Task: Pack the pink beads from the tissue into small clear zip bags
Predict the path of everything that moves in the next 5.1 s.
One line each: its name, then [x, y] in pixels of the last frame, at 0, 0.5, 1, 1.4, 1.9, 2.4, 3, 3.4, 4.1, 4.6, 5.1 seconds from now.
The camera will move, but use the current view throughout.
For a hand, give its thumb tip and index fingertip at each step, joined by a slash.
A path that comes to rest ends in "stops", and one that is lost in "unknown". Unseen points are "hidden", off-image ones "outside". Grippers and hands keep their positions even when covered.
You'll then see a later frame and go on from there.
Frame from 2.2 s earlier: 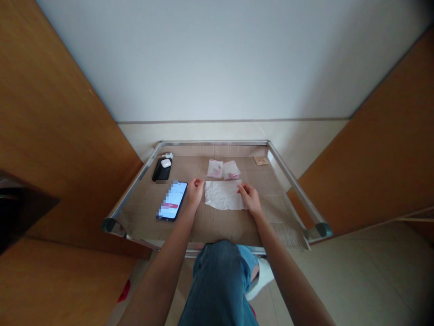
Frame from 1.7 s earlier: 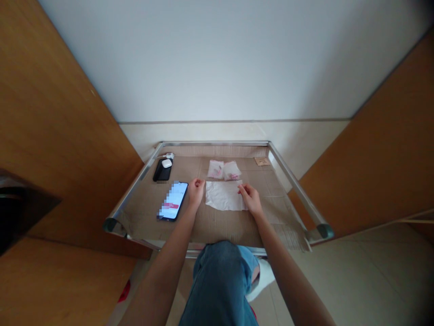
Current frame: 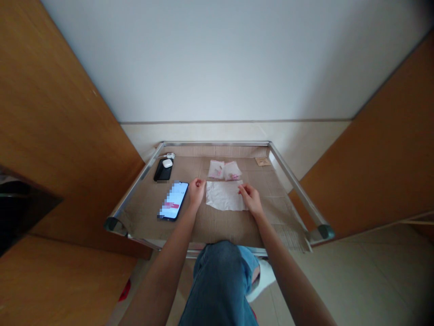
left hand: [204, 182]/[203, 186] [204, 182]/[203, 185] [204, 182]/[203, 186] [204, 182]/[203, 186] [204, 182]/[203, 186] [204, 182]/[204, 185] [204, 182]/[203, 185] [204, 182]/[203, 186] [205, 182]/[203, 186] [214, 177]/[214, 176] [216, 178]/[218, 181]

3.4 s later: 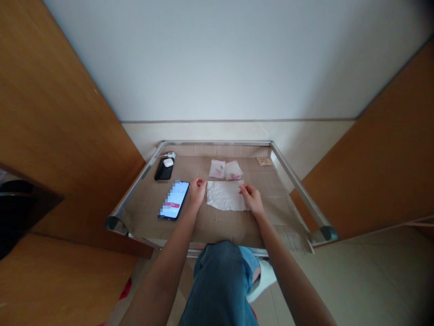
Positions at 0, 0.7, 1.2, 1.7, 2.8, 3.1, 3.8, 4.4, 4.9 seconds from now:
small clear zip bag: [218, 169] [218, 169] [218, 169] [218, 169] [226, 178] [230, 180] stops
left hand: [205, 182]/[204, 185] [206, 181]/[204, 186] [215, 177]/[215, 176] [217, 178]/[219, 181] [222, 182]/[217, 179] [233, 189]/[233, 189] [235, 193]/[236, 190] stops

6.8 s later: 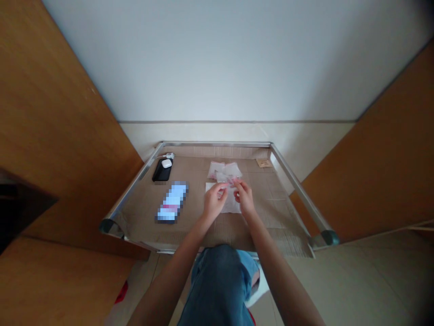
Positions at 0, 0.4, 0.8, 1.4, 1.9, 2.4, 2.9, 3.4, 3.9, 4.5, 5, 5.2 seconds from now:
small clear zip bag: [227, 181] [220, 185] [219, 191] [194, 192] [197, 190] [194, 192] stops
small clear zip bag: [216, 169] [216, 169] [216, 169] [216, 169] [216, 169] [216, 169] [217, 171] [213, 175] [216, 183] [220, 189] stops
left hand: [226, 190]/[228, 185] [221, 192]/[224, 187] [218, 187]/[218, 184] [202, 203]/[195, 194] [208, 202]/[209, 194] [216, 191]/[216, 183] [217, 186]/[219, 178] [208, 179]/[206, 177] [209, 186]/[206, 184] [219, 193]/[219, 192] [221, 194]/[222, 194] [221, 194]/[222, 195]
right hand: [235, 181]/[233, 183] [230, 183]/[228, 181] [231, 185]/[231, 186] [222, 189]/[225, 192] [224, 191]/[225, 193] [224, 191]/[225, 192] [222, 192]/[224, 193] [223, 191]/[224, 192] [228, 185]/[225, 185] [229, 192]/[225, 192] [223, 197]/[222, 194] [224, 197]/[222, 195]

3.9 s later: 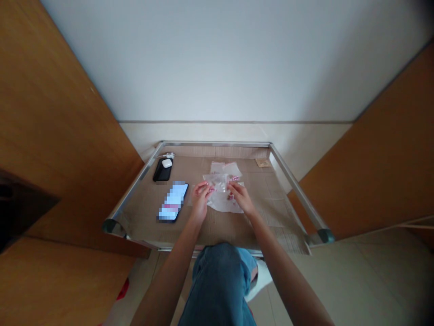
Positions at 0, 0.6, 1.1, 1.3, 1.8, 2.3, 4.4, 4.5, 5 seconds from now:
small clear zip bag: [217, 183] [221, 189] [222, 189] [223, 189] [222, 192] [222, 192] [220, 188] [220, 188] [197, 190]
left hand: [210, 186]/[207, 184] [220, 193]/[220, 191] [222, 194]/[223, 194] [221, 194]/[222, 195] [219, 194]/[221, 195] [217, 192]/[218, 190] [213, 188]/[214, 183] [212, 189]/[214, 183] [196, 197]/[192, 190]
right hand: [228, 186]/[225, 185] [229, 192]/[226, 192] [223, 197]/[222, 193] [224, 196]/[222, 195] [229, 194]/[227, 196] [230, 194]/[227, 193] [230, 184]/[232, 194] [231, 183]/[233, 194] [228, 184]/[230, 192]

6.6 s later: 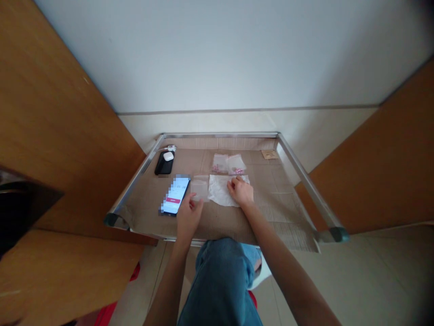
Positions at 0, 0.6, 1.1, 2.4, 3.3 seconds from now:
small clear zip bag: [199, 190] [199, 177] [202, 184] stops
left hand: [202, 199]/[197, 193] [199, 182]/[202, 178] [197, 192]/[198, 182] [207, 185]/[209, 176] [236, 178]/[240, 174]
right hand: [229, 182]/[232, 186] [230, 181]/[233, 185] [230, 181]/[232, 185] [230, 181]/[232, 185] [239, 176]/[237, 181]

